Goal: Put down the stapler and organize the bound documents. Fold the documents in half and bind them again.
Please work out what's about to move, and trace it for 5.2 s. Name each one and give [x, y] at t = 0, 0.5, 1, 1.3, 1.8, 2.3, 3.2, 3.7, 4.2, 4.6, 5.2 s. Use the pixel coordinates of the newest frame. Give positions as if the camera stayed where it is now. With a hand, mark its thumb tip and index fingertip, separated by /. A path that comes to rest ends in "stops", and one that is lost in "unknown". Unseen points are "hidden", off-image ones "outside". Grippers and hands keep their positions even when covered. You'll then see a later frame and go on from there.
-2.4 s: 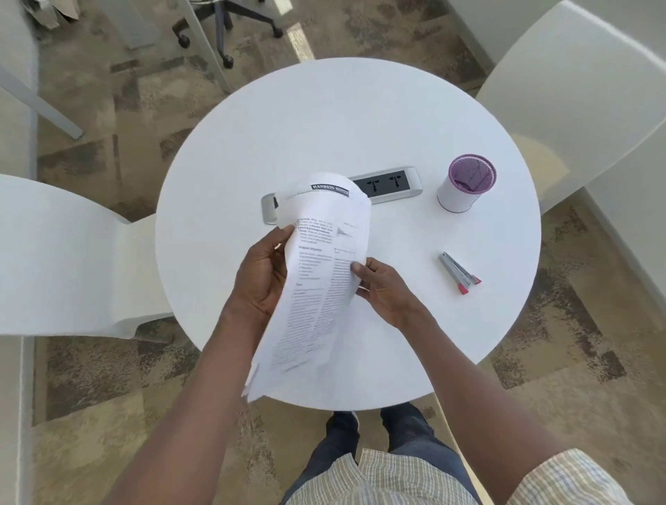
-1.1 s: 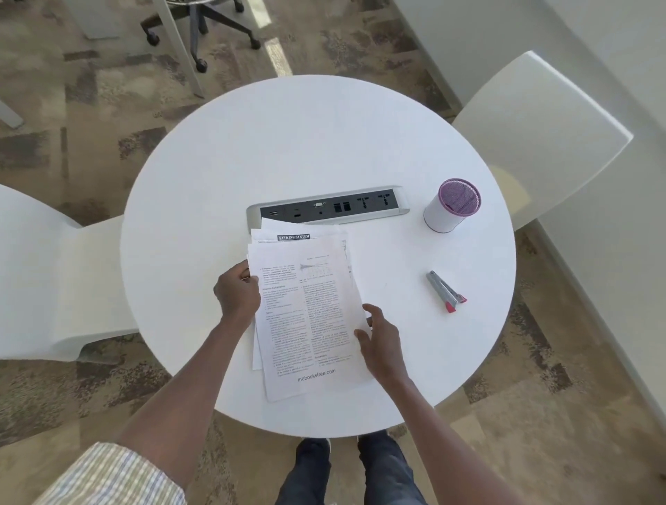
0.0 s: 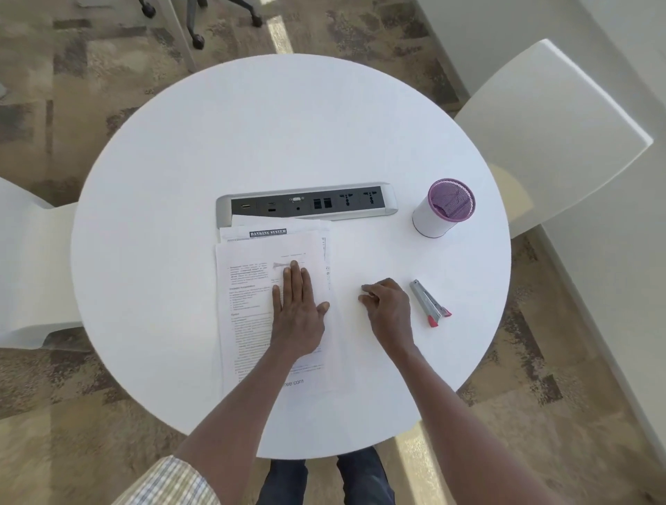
left hand: [322, 300]/[299, 268] [323, 301]/[299, 269] [323, 299]/[299, 269] [323, 299]/[299, 269] [323, 299]/[298, 269] [314, 296]/[297, 267] [223, 269]/[201, 257] [236, 247]/[214, 242] [261, 259]/[229, 249] [266, 260]/[220, 243] [266, 267]/[244, 244]
right hand: [367, 298]/[365, 289] [378, 298]/[366, 303] [394, 257]/[388, 257] [438, 215]/[436, 215] [451, 210]/[450, 204] [403, 249]/[400, 246] [314, 326]/[315, 307] [320, 322]/[315, 301] [324, 318]/[319, 293] stops

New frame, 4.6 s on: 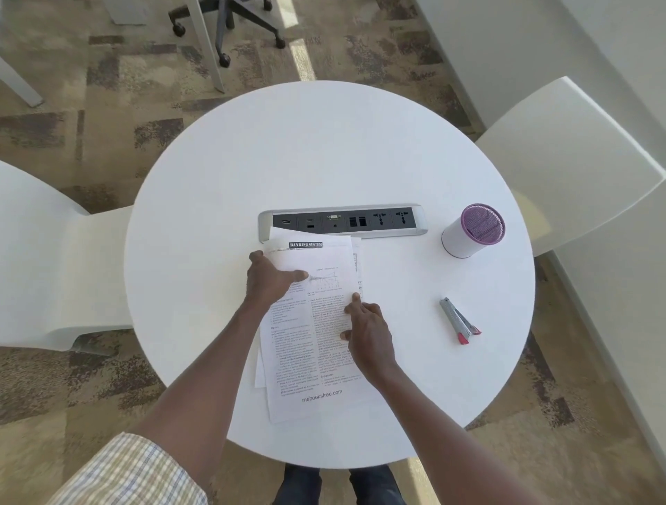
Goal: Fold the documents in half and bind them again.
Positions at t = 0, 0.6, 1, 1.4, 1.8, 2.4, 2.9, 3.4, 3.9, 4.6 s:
stack of printed documents: [312, 325] [313, 326] [313, 325] [316, 314] [343, 284] [361, 266] [337, 325] [339, 319] [338, 319] [327, 318]
left hand: [306, 273]/[261, 255] [307, 280]/[284, 257] [287, 294]/[284, 287] [285, 295]/[288, 286] [314, 275]/[316, 265] [321, 252]/[319, 243] [296, 318]/[296, 311] [295, 325]/[292, 313] [290, 323]/[287, 307] [282, 326]/[281, 320]
right hand: [360, 330]/[354, 305] [359, 332]/[355, 304] [357, 331]/[355, 306] [346, 325]/[376, 288] [378, 284]/[382, 272] [406, 256]/[413, 246] [376, 317]/[377, 317] [378, 307]/[376, 308] [368, 306]/[368, 301] [363, 310]/[364, 307]

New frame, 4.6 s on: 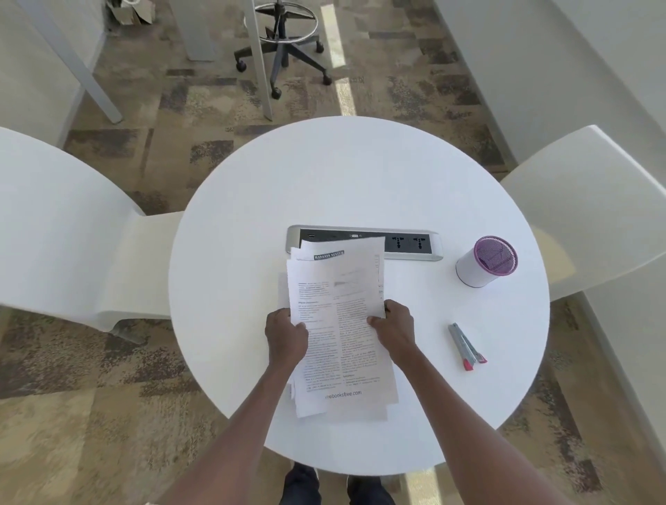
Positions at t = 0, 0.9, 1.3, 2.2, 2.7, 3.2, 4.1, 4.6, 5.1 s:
stack of printed documents: [338, 328] [398, 216] [385, 272] [384, 273] [385, 270] [384, 269] [379, 279] [381, 256] [380, 280]
left hand: [296, 328]/[296, 323] [347, 239]/[338, 256] [352, 262]/[331, 251] [342, 263]/[334, 245] [341, 257]/[332, 242] [330, 249]/[334, 244] [315, 252]/[319, 273] [325, 255]/[326, 244] [329, 272]/[333, 275]
right hand: [372, 323]/[373, 320] [436, 254]/[440, 245] [411, 277]/[433, 260] [409, 278]/[421, 258] [411, 275]/[422, 256] [414, 263]/[426, 248] [414, 268]/[424, 250] [414, 259]/[411, 266] [393, 292]/[401, 283]

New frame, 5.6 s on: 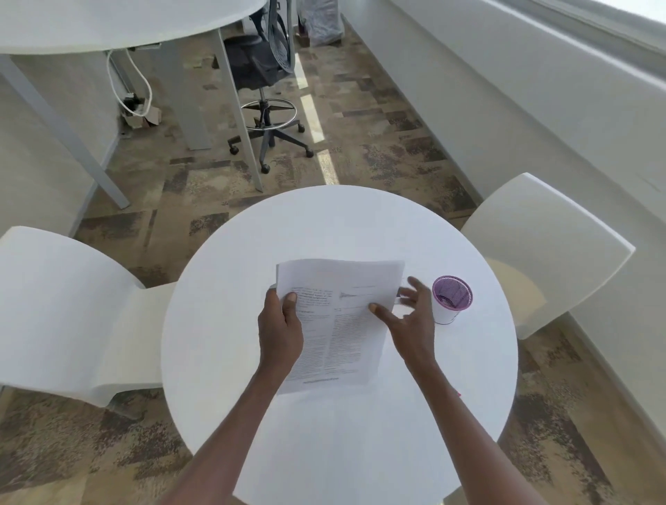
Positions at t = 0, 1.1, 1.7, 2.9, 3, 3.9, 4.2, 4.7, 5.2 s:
stack of printed documents: [333, 323] [345, 307] [342, 330] [337, 363] [336, 355] [347, 354] [332, 350] [336, 354] [332, 369]
silver stapler with red tips: [443, 383] [443, 383] [443, 383] [443, 383] [443, 383] [443, 383] [443, 383] [439, 379] [433, 362]
left hand: [289, 294]/[290, 306] [294, 301]/[298, 303] [286, 315]/[291, 325] [340, 275]/[339, 268] [341, 275]/[340, 262] [340, 294]/[335, 285] [332, 304]/[328, 297] [330, 313]/[327, 307] [326, 322]/[323, 315]
right hand: [371, 307]/[403, 281] [382, 300]/[385, 291] [373, 315]/[375, 304] [358, 264]/[357, 258] [360, 265]/[359, 259] [383, 288]/[379, 282] [418, 326]/[417, 321] [436, 396]/[448, 383] [424, 366]/[424, 368]

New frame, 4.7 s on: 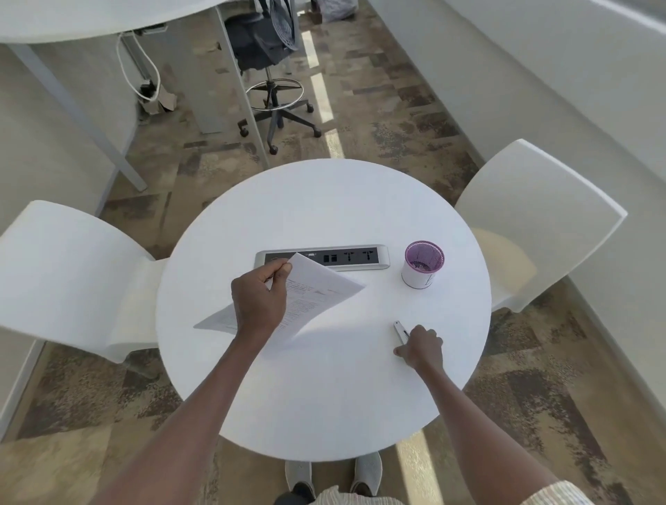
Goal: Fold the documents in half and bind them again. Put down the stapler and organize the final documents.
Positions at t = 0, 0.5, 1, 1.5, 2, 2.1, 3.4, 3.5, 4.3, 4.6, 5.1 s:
stack of printed documents: [289, 302] [286, 315] [286, 309] [287, 296] [287, 298] [287, 300] [286, 304] [287, 305] [291, 295] [296, 293] [298, 294]
silver stapler with red tips: [404, 336] [394, 318] [377, 243] [327, 226] [320, 229] [320, 230] [318, 232] [318, 233] [395, 299] [408, 320] [408, 318]
left hand: [283, 265]/[283, 260] [280, 273]/[280, 268] [282, 261]/[282, 255] [284, 250]/[285, 243] [290, 248]/[292, 239] [291, 247]/[293, 237] [290, 253]/[295, 243] [286, 252]/[291, 244] [269, 259]/[275, 260] [262, 260]/[265, 259] [260, 260]/[265, 262]
right hand: [401, 352]/[415, 342] [388, 323]/[388, 325] [370, 251]/[368, 245] [319, 244]/[324, 228] [310, 244]/[316, 229] [311, 245]/[316, 229] [310, 250]/[314, 238] [308, 252]/[314, 236] [390, 309]/[390, 312] [409, 335]/[409, 337] [397, 334]/[412, 318]

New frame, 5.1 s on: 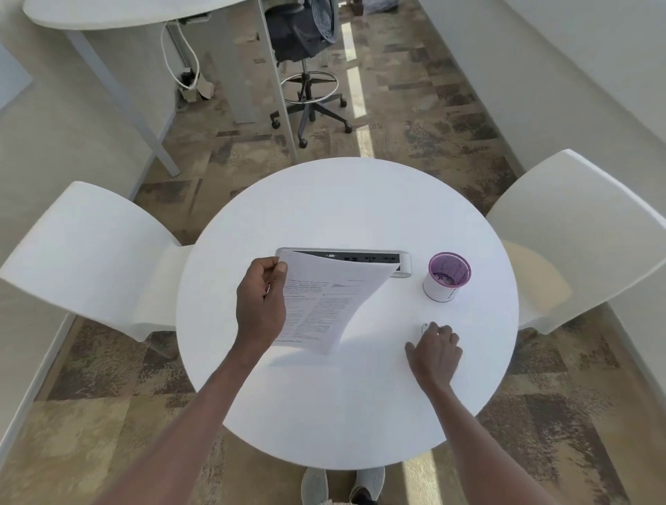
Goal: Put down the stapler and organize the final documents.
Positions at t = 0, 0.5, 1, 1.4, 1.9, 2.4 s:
stack of printed documents: [314, 300] [319, 296] [327, 321] [323, 337] stops
silver stapler with red tips: [426, 331] [429, 345] stops
left hand: [278, 263]/[284, 264] [255, 248]/[263, 249] [274, 297]/[274, 302] [276, 349]/[274, 350] [277, 350]/[286, 346] [286, 351]/[290, 336]
right hand: [413, 347]/[430, 332] [361, 329]/[366, 334] [370, 350]/[371, 355] [365, 361]/[368, 369] [369, 365]/[382, 351] [366, 373]/[371, 350]

